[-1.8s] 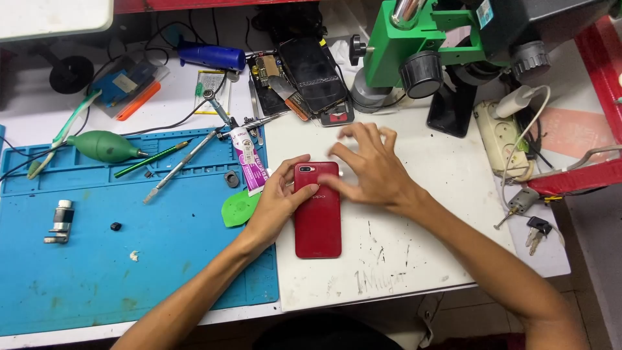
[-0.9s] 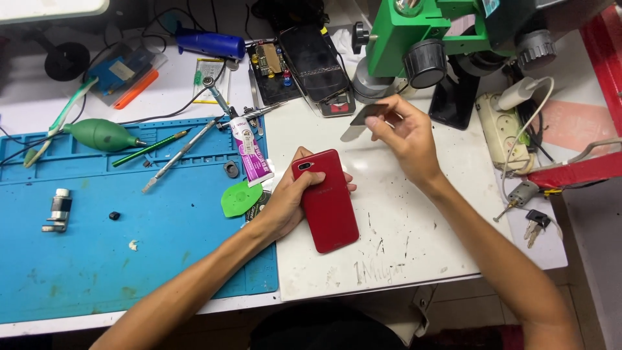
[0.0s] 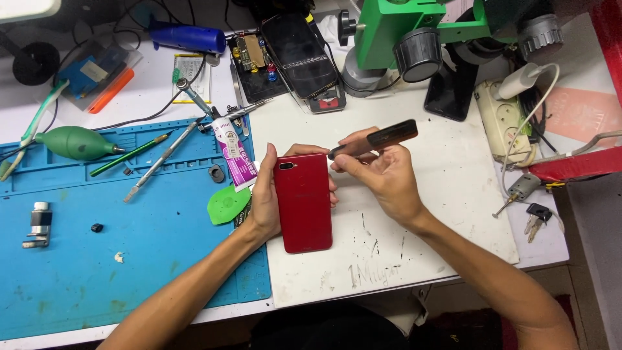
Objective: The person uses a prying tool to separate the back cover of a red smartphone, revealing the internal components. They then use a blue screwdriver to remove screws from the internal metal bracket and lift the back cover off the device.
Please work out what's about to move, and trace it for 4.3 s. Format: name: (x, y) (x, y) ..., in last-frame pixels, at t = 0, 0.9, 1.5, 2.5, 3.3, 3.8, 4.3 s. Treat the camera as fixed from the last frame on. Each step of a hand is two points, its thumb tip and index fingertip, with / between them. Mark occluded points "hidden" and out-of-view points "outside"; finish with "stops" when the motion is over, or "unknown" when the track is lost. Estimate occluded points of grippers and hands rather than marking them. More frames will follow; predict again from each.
metal pry tool with black and orange handle: (377, 139) (367, 154) (366, 154) (373, 141) (368, 152) (367, 140) (364, 142)
left hand: (269, 148)/(333, 154) (269, 151)/(329, 155) (272, 157)/(323, 155) (312, 157)/(333, 161) (307, 151)/(331, 165) (289, 149)/(322, 148) (293, 148)/(321, 154)
right hand: (336, 159)/(341, 144) (328, 161)/(332, 161) (328, 158)/(329, 159) (333, 158)/(333, 155) (327, 165)/(326, 160) stops

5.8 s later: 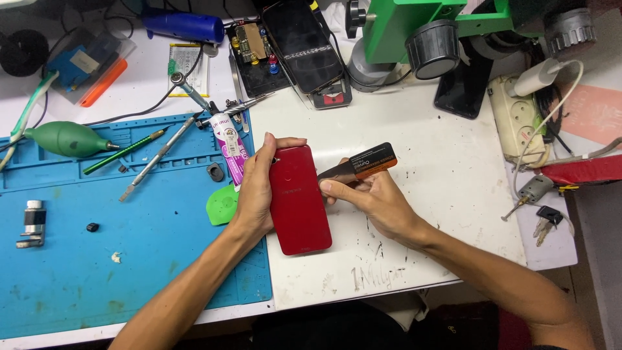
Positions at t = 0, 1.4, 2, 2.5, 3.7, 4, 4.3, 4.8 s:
red smartphone: (298, 199) (280, 167) (283, 154) (291, 159) (311, 160) (307, 160) (315, 158) (308, 181)
phone back cover, red with grey inside: hidden hidden hidden (275, 156) (286, 167) (282, 168) (274, 165) (276, 175)
metal pry tool with black and orange handle: (360, 164) (351, 178) (346, 198) (343, 186) (339, 173) (338, 163) (344, 162) (341, 147)
left hand: (267, 136)/(305, 142) (236, 122)/(257, 127) (304, 178)/(248, 110) (301, 184)/(256, 111) (306, 194)/(273, 114) (293, 183)/(284, 117) (266, 189)/(277, 157) (295, 161)/(305, 146)
right hand: (320, 186)/(318, 182) (322, 199)/(317, 194) (316, 200)/(312, 198) (312, 205)/(315, 200) (318, 198)/(319, 187) (320, 196)/(317, 176) (332, 193)/(326, 172) (369, 165)/(365, 159)

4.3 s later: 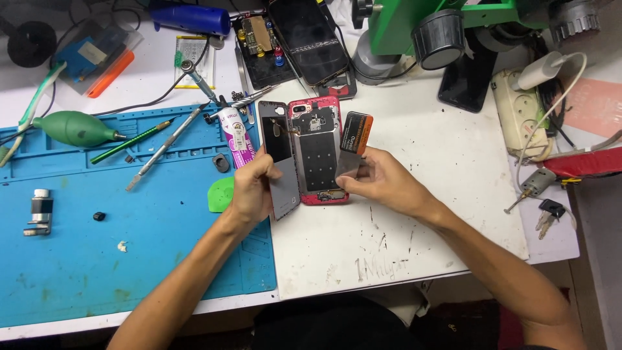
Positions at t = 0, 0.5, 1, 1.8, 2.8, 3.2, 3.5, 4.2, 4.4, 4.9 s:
red smartphone: (319, 151) (314, 170) (321, 190) (312, 214) (319, 214) (331, 195) (346, 186) (399, 169) (415, 156) (364, 185)
phone back cover, red with grey inside: (278, 158) (282, 164) (288, 170) (288, 182) (296, 183) (296, 172) (302, 168) (323, 167) (303, 155) (321, 143)
metal pry tool with black and orange handle: (353, 144) (349, 130) (384, 117) stops
left hand: (271, 182)/(281, 150) (302, 149)/(311, 136) (307, 149)/(316, 164) (306, 151)/(315, 175) (327, 151)/(327, 173) (295, 136)/(315, 155) (289, 133)/(319, 146) (329, 169)/(336, 170) (321, 160)/(321, 159) (331, 178)/(327, 126)
right hand: (337, 184)/(330, 164) (373, 156)/(369, 151) (390, 133)/(387, 109) (330, 179)/(325, 174) (336, 181)/(325, 174) (359, 141)/(351, 118) (356, 147)/(349, 126) (389, 114)/(371, 111) (411, 97)/(396, 94) (372, 131)/(367, 122)

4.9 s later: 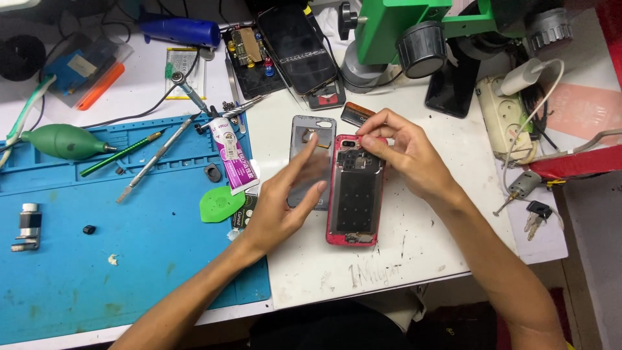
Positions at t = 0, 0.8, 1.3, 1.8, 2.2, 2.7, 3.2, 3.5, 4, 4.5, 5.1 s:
red smartphone: (356, 191) (331, 213) (331, 194) (319, 207) (310, 215) (305, 202) (304, 196) (311, 169) (306, 167) (305, 159) (307, 154)
metal pry tool with black and orange handle: (360, 116) (368, 123) (381, 115) stops
blue electric screwdriver: (182, 30) (182, 30) (182, 30) (182, 30) (182, 30) (201, 28) (369, 141) (397, 158) (387, 162) (379, 172) (378, 171)
left hand: (322, 185)/(317, 133) (338, 215)/(349, 187) (323, 205)/(330, 160) (327, 202)/(331, 163) (322, 213)/(334, 190) (307, 196)/(319, 173) (312, 183)/(325, 170) (287, 131)/(340, 145) (283, 134)/(333, 148) (290, 138)/(333, 152) (299, 136)/(322, 116)
right hand: (362, 137)/(357, 129) (361, 132)/(370, 154) (365, 132)/(363, 144) (262, 101)/(264, 86) (178, 43)/(167, 6) (209, 45)/(218, 31) (356, 166)/(363, 131) (383, 162)/(379, 153) (375, 177)/(362, 164) (368, 185)/(365, 176) (369, 183)/(368, 179)

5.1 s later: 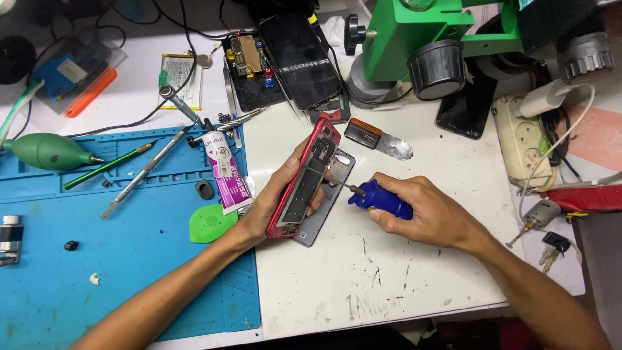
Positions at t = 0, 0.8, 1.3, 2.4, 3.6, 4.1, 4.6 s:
blue electric screwdriver: (382, 199) (386, 201) (385, 203) (385, 205) (371, 225) (364, 243) (369, 231)
left hand: (296, 161)/(323, 136) (294, 157)/(321, 133) (292, 156)/(320, 132) (292, 157)/(319, 131) (285, 154)/(317, 129) (283, 158)/(320, 141) (278, 155)/(328, 170)
right hand: (371, 211)/(370, 205) (377, 215)/(372, 204) (374, 220)/(370, 206) (372, 221)/(371, 210) (365, 240)/(360, 227) (357, 257)/(352, 242) (365, 247)/(361, 231)

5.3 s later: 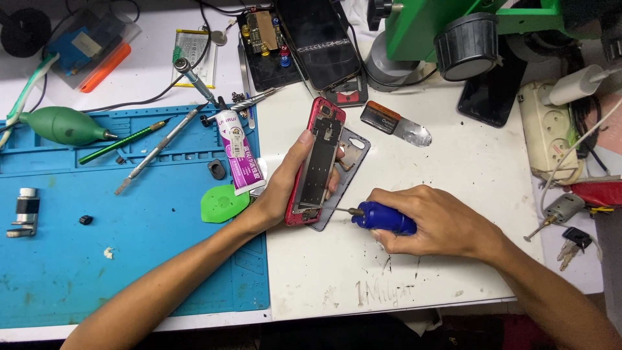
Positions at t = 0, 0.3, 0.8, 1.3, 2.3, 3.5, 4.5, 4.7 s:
blue electric screwdriver: (385, 218) (384, 218) (383, 222) (380, 225) (379, 221) (379, 229) stops
left hand: (302, 134)/(345, 157) (305, 134)/(347, 157) (306, 135)/(346, 156) (303, 132)/(345, 154) (278, 128)/(344, 147) (279, 130)/(346, 148) (285, 133)/(344, 149) (278, 128)/(342, 143)
right hand: (378, 235)/(371, 217) (378, 234)/(370, 218) (378, 238)/(366, 220) (374, 241)/(365, 224) (373, 239)/(364, 217) (373, 244)/(358, 216) (375, 244)/(358, 217) (371, 250)/(360, 225)

